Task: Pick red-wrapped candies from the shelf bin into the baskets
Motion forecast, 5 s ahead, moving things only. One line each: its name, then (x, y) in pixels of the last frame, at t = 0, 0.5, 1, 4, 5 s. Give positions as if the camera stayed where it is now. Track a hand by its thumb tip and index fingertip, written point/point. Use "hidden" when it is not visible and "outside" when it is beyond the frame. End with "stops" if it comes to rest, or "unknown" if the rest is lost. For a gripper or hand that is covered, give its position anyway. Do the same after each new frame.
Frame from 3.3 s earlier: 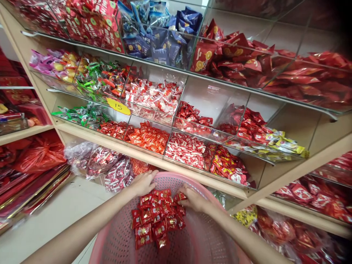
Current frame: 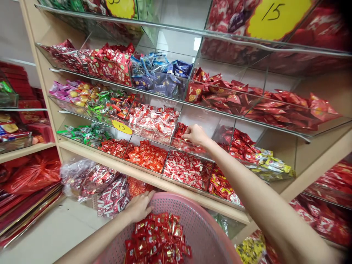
pink perforated plastic basket: (168, 238) (167, 235) (167, 236) (167, 243) (167, 257)
handful of red-wrapped candies: (186, 133) (184, 138) (186, 141) (188, 142) (176, 218)
right hand: (182, 136)/(186, 137) (181, 141)/(186, 141) (181, 147)/(189, 146) (181, 148)/(191, 147) (178, 226)/(178, 217)

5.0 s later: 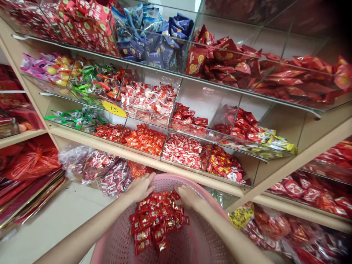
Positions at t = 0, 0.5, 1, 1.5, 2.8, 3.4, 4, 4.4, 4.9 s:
pink perforated plastic basket: (168, 227) (167, 227) (167, 226) (168, 227) (169, 226) (168, 226) (168, 225) (167, 224) (168, 217)
handful of red-wrapped candies: (175, 196) (176, 195) (176, 194) (183, 192) hidden hidden hidden hidden hidden
left hand: (155, 186)/(156, 174) (155, 186)/(156, 174) (154, 186)/(155, 174) (154, 187)/(156, 175) (154, 187)/(155, 175) (153, 187)/(155, 175) (154, 187)/(155, 174) (155, 186)/(155, 175) (172, 173)/(165, 176)
right hand: (178, 202)/(177, 195) (176, 205)/(176, 193) (176, 201)/(176, 192) (183, 198)/(184, 191) (185, 200)/(183, 198) (182, 208)/(183, 202) (186, 210)/(182, 203) (178, 212)/(179, 203) (174, 194)/(180, 188)

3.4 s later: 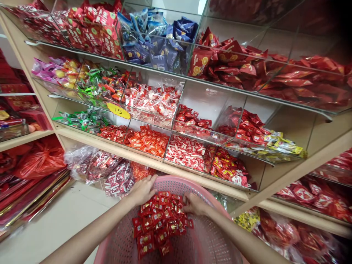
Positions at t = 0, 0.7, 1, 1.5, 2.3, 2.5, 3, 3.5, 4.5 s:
pink perforated plastic basket: (171, 229) (170, 227) (169, 227) (170, 220) (175, 213) (174, 212) (174, 210) (175, 209) (175, 207)
left hand: (156, 189)/(158, 176) (156, 188)/(157, 176) (157, 188)/(158, 176) (174, 175)/(168, 178) (173, 177)/(166, 177) stops
right hand: (185, 211)/(185, 205) (189, 213)/(184, 206) (180, 215)/(181, 205) (177, 196)/(183, 191) (180, 117)/(184, 114) (182, 117)/(187, 118) (186, 120)/(184, 121) (181, 128)/(180, 126) (186, 115)/(189, 119)

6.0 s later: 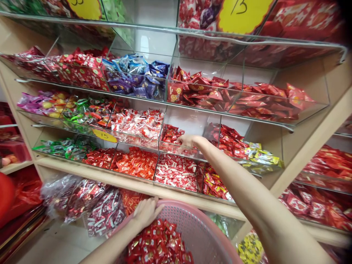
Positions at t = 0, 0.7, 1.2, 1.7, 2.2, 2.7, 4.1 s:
pink perforated plastic basket: (169, 242) (170, 241) (171, 241) (171, 242) (172, 242) (171, 244) (173, 250)
handful of red-wrapped candies: (179, 141) (181, 139) (169, 136) (176, 140) (169, 138) (168, 139) (177, 139)
right hand: (178, 156)/(181, 149) (177, 137)/(177, 137) (163, 146)/(169, 139) (172, 151)/(177, 145) (166, 150)/(167, 139) (165, 150)/(168, 145) (175, 147)/(176, 143)

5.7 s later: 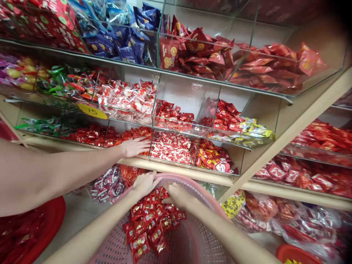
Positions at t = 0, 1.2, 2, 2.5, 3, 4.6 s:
pink perforated plastic basket: (166, 227) (165, 226) (166, 221) (169, 212) (169, 211) (169, 209)
left hand: (161, 178)/(156, 177) (157, 170)/(155, 179) (159, 171)/(158, 177) (160, 172)/(158, 177) stops

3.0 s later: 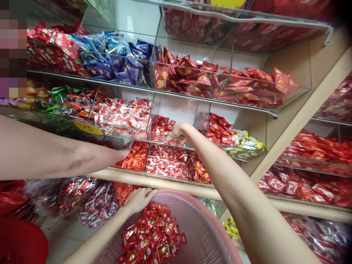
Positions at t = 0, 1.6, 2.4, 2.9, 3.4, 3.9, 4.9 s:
handful of red-wrapped candies: hidden (172, 133) (167, 130) (169, 125) (163, 127) stops

